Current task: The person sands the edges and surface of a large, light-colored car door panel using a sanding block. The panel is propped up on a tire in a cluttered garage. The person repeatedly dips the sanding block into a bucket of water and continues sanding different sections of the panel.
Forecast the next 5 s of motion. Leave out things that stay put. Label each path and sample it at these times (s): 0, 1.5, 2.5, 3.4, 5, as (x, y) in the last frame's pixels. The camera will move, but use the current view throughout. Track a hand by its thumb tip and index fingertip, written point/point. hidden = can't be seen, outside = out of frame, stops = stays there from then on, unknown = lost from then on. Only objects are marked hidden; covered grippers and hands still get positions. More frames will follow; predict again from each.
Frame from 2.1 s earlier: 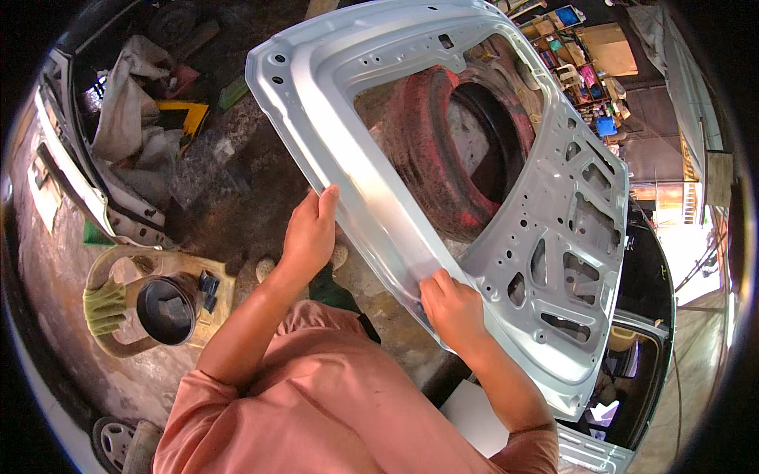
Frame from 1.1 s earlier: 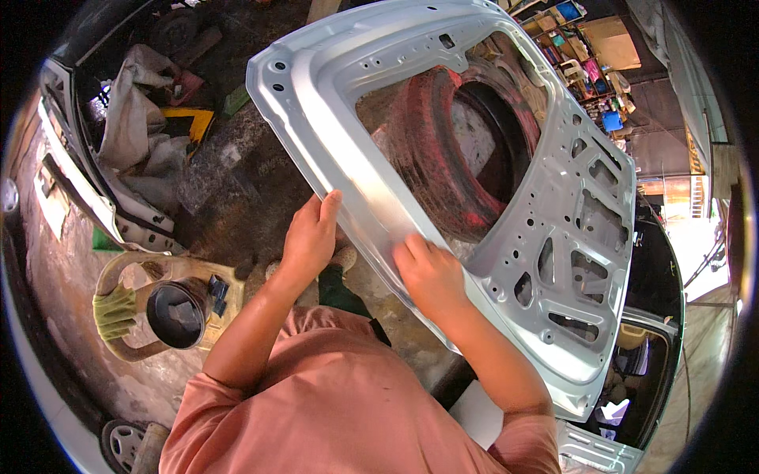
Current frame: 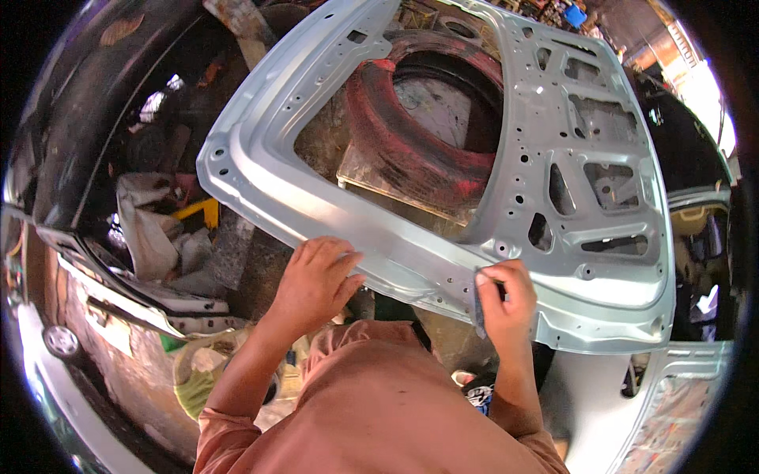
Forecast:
dark gray sandpaper sheet: (480, 303) (515, 306) (515, 306) (462, 328) (489, 372)
left hand: (357, 278)/(354, 258) (402, 314)/(404, 275) (375, 305)/(371, 261) (310, 273)/(304, 249) (476, 380)/(476, 368)
right hand: (480, 281)/(485, 274) (532, 282)/(535, 282) (532, 281)/(533, 281) (466, 312)/(480, 301) (496, 371)/(495, 362)

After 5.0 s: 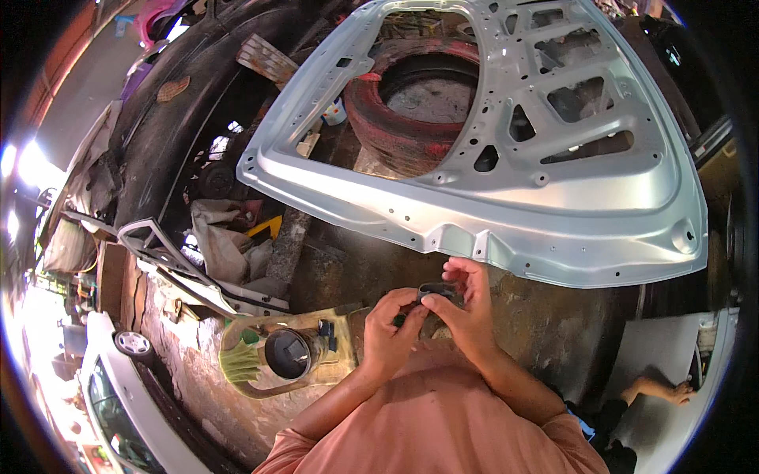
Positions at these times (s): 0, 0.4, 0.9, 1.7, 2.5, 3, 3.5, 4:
dark gray sandpaper sheet: (432, 299) (398, 287) (339, 245) (344, 222) hidden hidden hidden hidden
left hand: (422, 309)/(419, 294) (393, 293)/(393, 286) (335, 249)/(338, 245) (273, 194)/(290, 198) (278, 196)/(293, 200) (274, 194)/(290, 198) (279, 196)/(295, 201) (281, 196)/(297, 201)
right hand: (431, 293)/(435, 286) (401, 289)/(402, 281) (341, 237)/(340, 230) (346, 224)/(346, 220) (315, 212)/(313, 209) (330, 222)/(327, 217) (322, 218)/(316, 211) (310, 211)/(307, 207)

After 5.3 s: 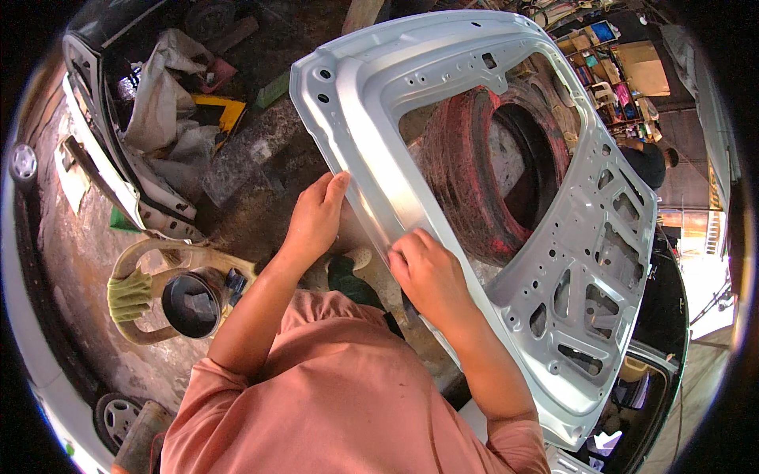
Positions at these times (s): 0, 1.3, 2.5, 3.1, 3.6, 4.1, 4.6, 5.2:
dark gray sandpaper sheet: (408, 305) (428, 313) hidden hidden (432, 355) (440, 380) (443, 429) (436, 420)
left hand: (340, 176)/(346, 184) (341, 177)/(348, 187) (319, 171)/(333, 200) (347, 236)/(345, 215) (390, 322)/(405, 310) (330, 226)/(350, 219) (356, 235)/(356, 222) (429, 385)/(434, 375)
right hand: (396, 256)/(403, 252) (409, 276)/(418, 274) (348, 178)/(350, 176) (418, 290)/(423, 285) (439, 330)/(444, 325) (449, 360)/(455, 353) (448, 416)/(455, 413) (451, 414)/(455, 410)

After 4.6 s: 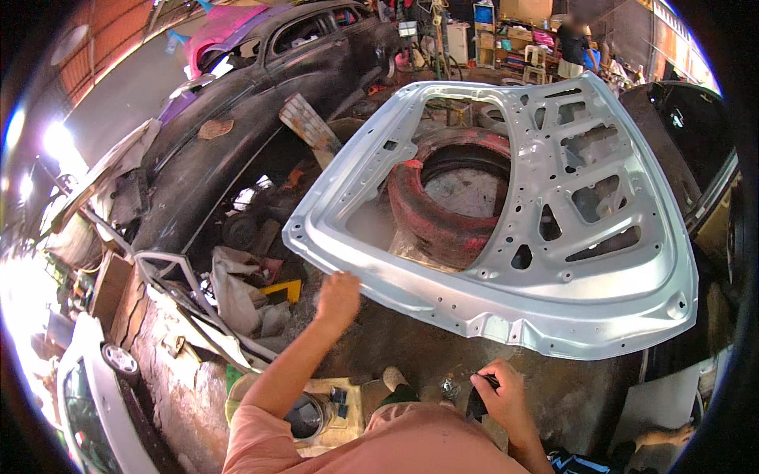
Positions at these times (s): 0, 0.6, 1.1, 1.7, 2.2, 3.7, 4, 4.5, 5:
dark gray sandpaper sheet: (479, 397) (485, 399) (456, 377) (451, 406) (453, 383) (445, 393) (445, 397) (452, 402) (435, 367)
left hand: (351, 291)/(349, 285) (455, 366)/(457, 357) (423, 392)/(433, 388) (436, 399)/(433, 397) (454, 400)/(443, 379) (430, 393)/(431, 384) (435, 397)/(434, 392) (441, 400)/(442, 396) (429, 368)/(430, 359)
right hand: (473, 380)/(482, 375) (497, 386)/(502, 382) (478, 381)/(479, 366) (453, 394)/(455, 386) (465, 381)/(464, 380) (448, 397)/(449, 388) (448, 400)/(449, 392) (454, 400)/(454, 395) (439, 366)/(440, 361)

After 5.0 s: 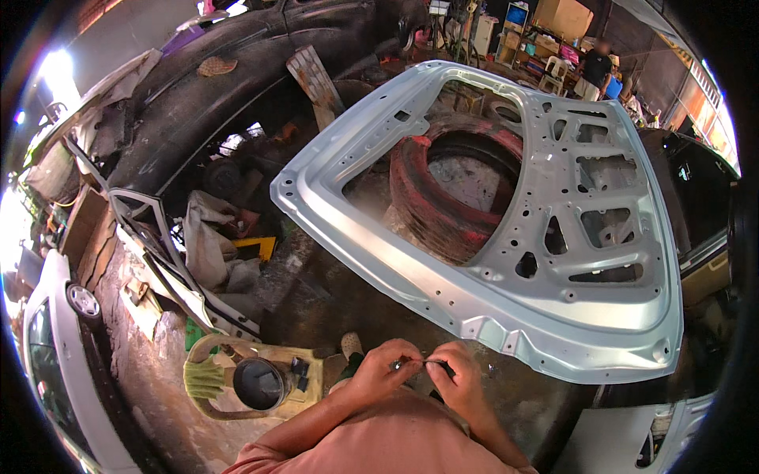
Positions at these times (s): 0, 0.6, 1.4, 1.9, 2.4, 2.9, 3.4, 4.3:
left hand: (416, 366)/(419, 356) (376, 291)/(385, 268) (309, 232)/(308, 219) (296, 215)/(310, 227) (304, 215)/(314, 226) stops
right hand: (429, 366)/(432, 361) (401, 280)/(400, 272) (389, 278)/(387, 269) (377, 266)/(376, 257) (372, 259)/(373, 255) (362, 253)/(363, 248) (373, 259)/(372, 253) (385, 269)/(386, 263)

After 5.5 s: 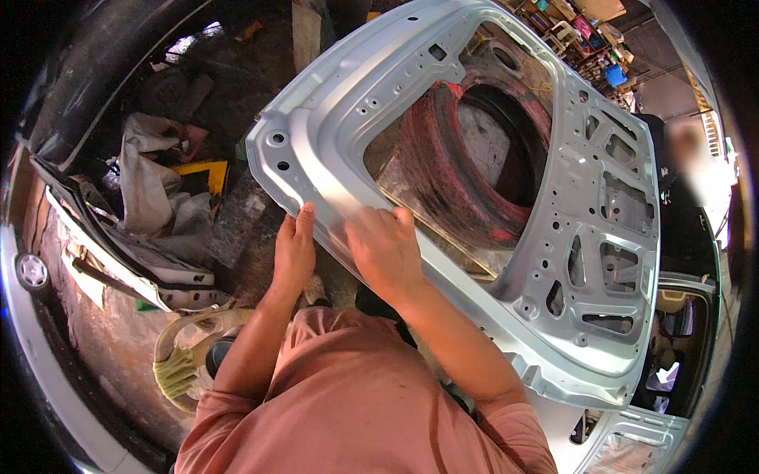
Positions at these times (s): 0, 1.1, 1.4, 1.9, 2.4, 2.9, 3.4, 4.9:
dark gray sandpaper sheet: hidden (465, 316) (505, 353) (530, 375) (528, 377) (532, 378) (532, 378) (525, 372)
left hand: (307, 202)/(312, 208) (352, 276)/(356, 254) (377, 287)/(374, 251) (424, 316)/(407, 280) (455, 336)/(436, 305) (480, 355)/(465, 330) (435, 348)/(432, 314) (452, 346)/(449, 338)
right hand: (357, 240)/(358, 237) (456, 308)/(462, 302) (517, 336)/(524, 334) (541, 358)/(543, 355) (536, 360)/(537, 357) (541, 361)/(541, 356) (541, 361)/(540, 356) (533, 356)/(532, 351)

